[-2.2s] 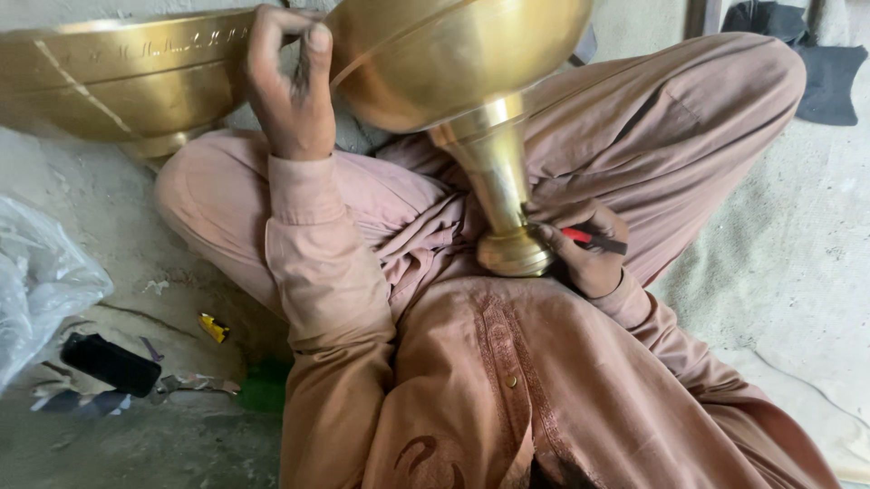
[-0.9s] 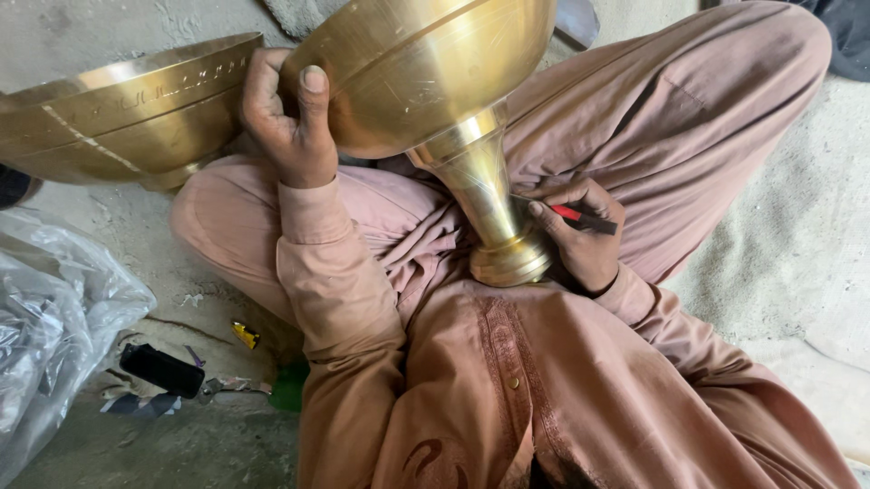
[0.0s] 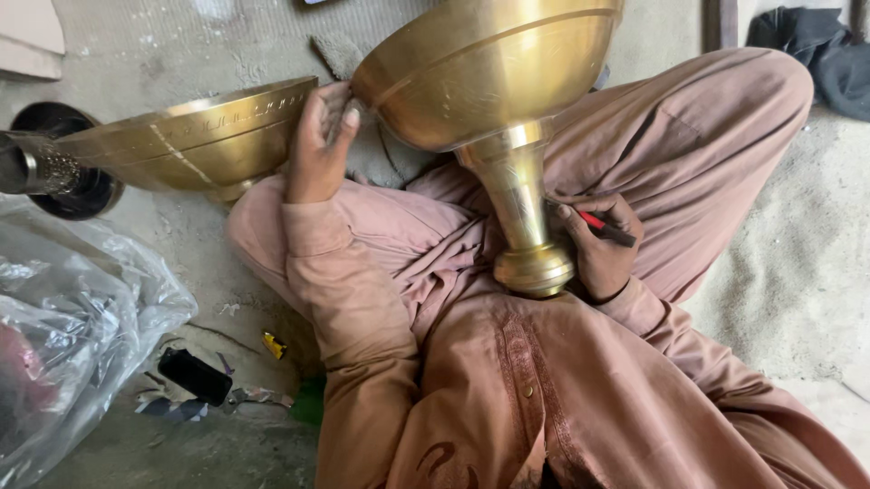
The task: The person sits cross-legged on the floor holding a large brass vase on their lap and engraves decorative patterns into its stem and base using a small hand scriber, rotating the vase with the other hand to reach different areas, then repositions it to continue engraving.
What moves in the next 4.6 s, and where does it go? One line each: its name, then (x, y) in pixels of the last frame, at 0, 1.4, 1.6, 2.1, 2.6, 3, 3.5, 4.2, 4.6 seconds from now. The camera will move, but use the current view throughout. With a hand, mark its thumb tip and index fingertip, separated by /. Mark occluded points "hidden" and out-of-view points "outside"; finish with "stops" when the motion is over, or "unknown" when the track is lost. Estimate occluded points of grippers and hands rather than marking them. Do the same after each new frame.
large brass vase: (492, 109) (468, 124) (468, 125) (466, 123) (465, 128) (465, 126) (467, 125) (464, 131) (456, 133)
red and black hand scriber: (595, 223) (575, 236) (575, 236) (567, 234) (569, 225) (567, 243) (568, 241) (561, 248) (579, 245)
left hand: (367, 103)/(352, 73) (399, 108)/(364, 82) (401, 107)/(365, 86) (404, 107)/(369, 81) (407, 106)/(370, 76) (408, 108)/(369, 69) (411, 105)/(368, 68) (415, 105)/(367, 60) (384, 118)/(353, 118)
right hand: (566, 209)/(577, 211) (544, 229)/(556, 229) (544, 230)/(556, 231) (549, 238)/(548, 230) (550, 240)/(570, 232) (551, 251)/(542, 234) (548, 251)/(554, 241) (553, 261)/(537, 241) (546, 244)/(554, 240)

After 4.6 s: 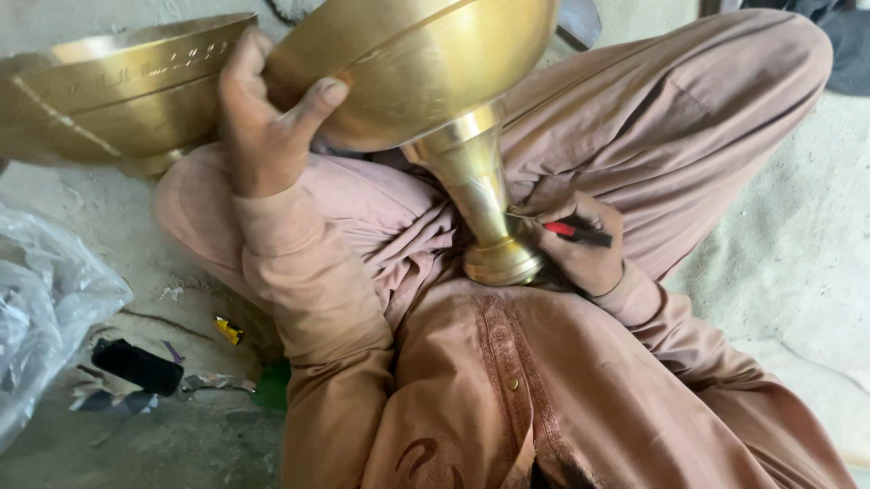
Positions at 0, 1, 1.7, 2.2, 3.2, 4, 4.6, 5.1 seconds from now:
red and black hand scriber: (564, 230) (558, 231) (547, 231) (549, 224) (540, 254) (550, 220) (546, 215) (545, 208)
left hand: (343, 79)/(301, 76) (317, 111)/(285, 85) (373, 74)/(318, 62) (373, 70)/(317, 7) (369, 68)/(323, 14) (344, 87)/(299, 82) (334, 97)/(293, 82) (330, 100)/(290, 82)
right hand: (528, 227)/(538, 224) (523, 226)/(538, 230) (522, 217)/(531, 218) (516, 210)/(527, 208) (515, 250)/(521, 244) (528, 222)/(526, 211) (523, 227)/(535, 220) (524, 222)/(521, 210)

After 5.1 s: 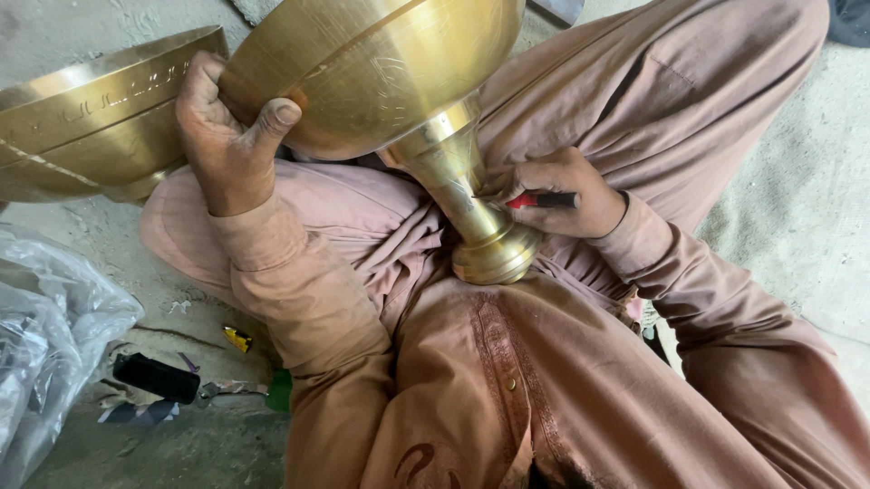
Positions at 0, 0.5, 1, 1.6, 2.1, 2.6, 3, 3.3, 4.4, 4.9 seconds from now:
large brass vase: (401, 102) (402, 101) (403, 97) (400, 94) (381, 47) (297, 26) (324, 12) (348, 29) outside (389, 4)
large brass vase: (102, 141) (102, 141) (102, 141) (102, 141) (102, 141) (102, 141) (115, 124) (114, 128) hidden outside
red and black hand scriber: (530, 200) (536, 205) (544, 205) (550, 209) (533, 258) (492, 172) (519, 179) (530, 209) (537, 216) (551, 210)
left hand: (291, 112)/(254, 96) (292, 114)/(254, 99) (290, 112)/(253, 91) (288, 102)/(253, 92) outside (107, 150)/outside (217, 264)/(164, 239) (214, 266)/(173, 242) unknown
right hand: (509, 216)/(506, 203) (512, 224)/(522, 212) (520, 224)/(527, 213) (528, 224)/(541, 217) (501, 231)/(521, 227) (468, 158)/(471, 156) (493, 157)/(501, 155) (504, 183)/(517, 186) (516, 188)/(529, 188) (530, 189)/(541, 190)

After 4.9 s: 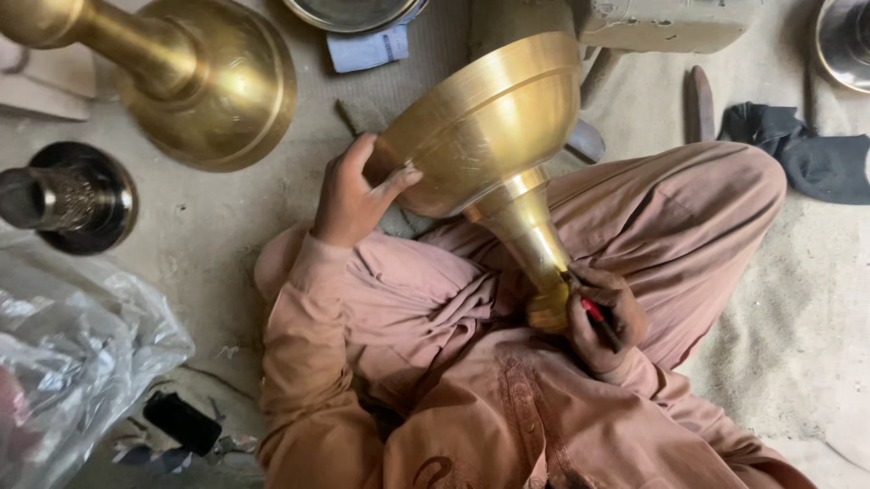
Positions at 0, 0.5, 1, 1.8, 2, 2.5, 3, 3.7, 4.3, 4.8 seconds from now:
large brass vase: (489, 158) (519, 170) (513, 175) (503, 177) (504, 182) (511, 183) (510, 182) (434, 163) (415, 178) (385, 154)
red and black hand scriber: (593, 310) (593, 275) (583, 256) (586, 259) (582, 254) (586, 249) (595, 252) (547, 253) (543, 275) (638, 346)
left hand: (423, 173)/(402, 142) (533, 135)/(503, 81) (532, 136)/(501, 82) (494, 141)/(466, 106) (485, 148)/(454, 115) (487, 149)/(455, 117) (483, 150)/(448, 118) (349, 99)/(308, 65) (455, 160)/(438, 135) (400, 123)/(406, 100)
right hand: (575, 291)/(585, 293) (572, 269)/(578, 262) (562, 255)/(572, 247) (570, 260)/(570, 251) (567, 258)/(589, 252) (563, 260)/(582, 253) (573, 267)/(579, 258) (531, 249)/(535, 245) (515, 265)/(521, 269) outside

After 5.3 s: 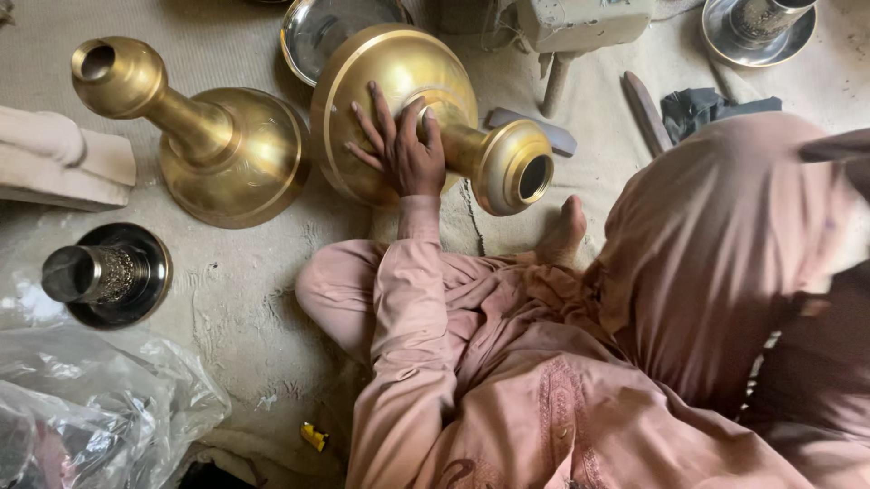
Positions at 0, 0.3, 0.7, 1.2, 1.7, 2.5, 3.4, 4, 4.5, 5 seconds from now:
large brass vase: (421, 128) (431, 123) (505, 112) (522, 144) (513, 155) (514, 139) (511, 140) (508, 138) (508, 138) (504, 151)
red and black hand scriber: (836, 145) (657, 163) (670, 150) (704, 121) (696, 124) (691, 164) (693, 135) (697, 139) (687, 180) (700, 147)
left hand: (432, 104)/(425, 87) (459, 104)/(439, 90) (462, 135)/(414, 117) (493, 209)/(480, 202) (499, 220)/(483, 212) (494, 188)/(478, 174) (493, 190)/(476, 176) (494, 191)/(475, 175) (493, 191)/(476, 175) (498, 229)/(490, 210)
right hand: (741, 196)/(774, 201) (621, 146)/(640, 146) (648, 138)/(657, 139) (677, 117)/(688, 114) (666, 132)/(670, 123) (670, 164)/(671, 154) (667, 137)/(669, 130) (665, 143)/(670, 138) (664, 172)/(669, 166) (679, 130)/(684, 138)

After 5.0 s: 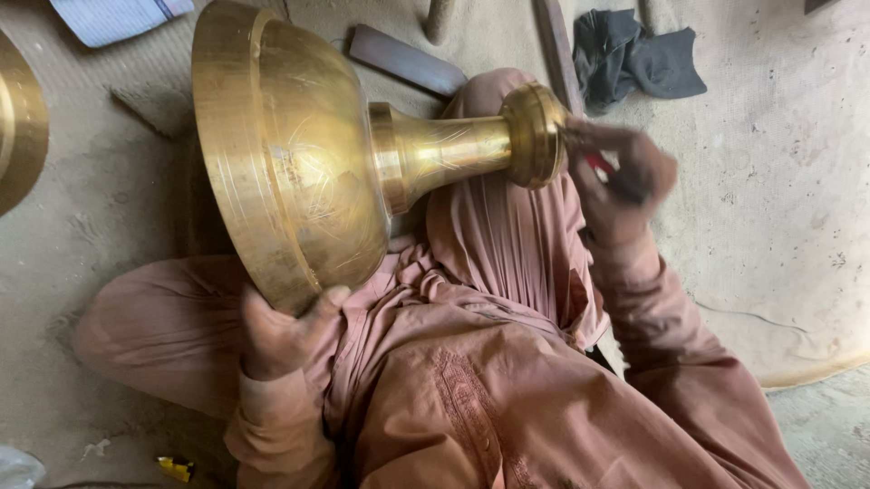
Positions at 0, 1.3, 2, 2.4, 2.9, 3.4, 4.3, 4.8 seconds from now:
large brass vase: (340, 158) (363, 175) (366, 173) (364, 171) (363, 177) stops
red and black hand scriber: (600, 164) (615, 111) (611, 203) (592, 232) (616, 169) (609, 101) (607, 200) (608, 222)
left hand: (339, 287)/(327, 254) (351, 283)/(304, 246) (349, 277)/(304, 237) (353, 277)/(303, 233) (351, 280)/(297, 235) (348, 280)/(305, 248) (346, 278)/(306, 242) (357, 296)/(316, 251)
right hand: (578, 134)/(583, 148) (569, 121)/(579, 113) (580, 185)/(582, 183) (567, 219)/(580, 221) (590, 161)/(592, 157) (564, 115)/(581, 99) (575, 190)/(578, 183) (580, 195)/(587, 205)

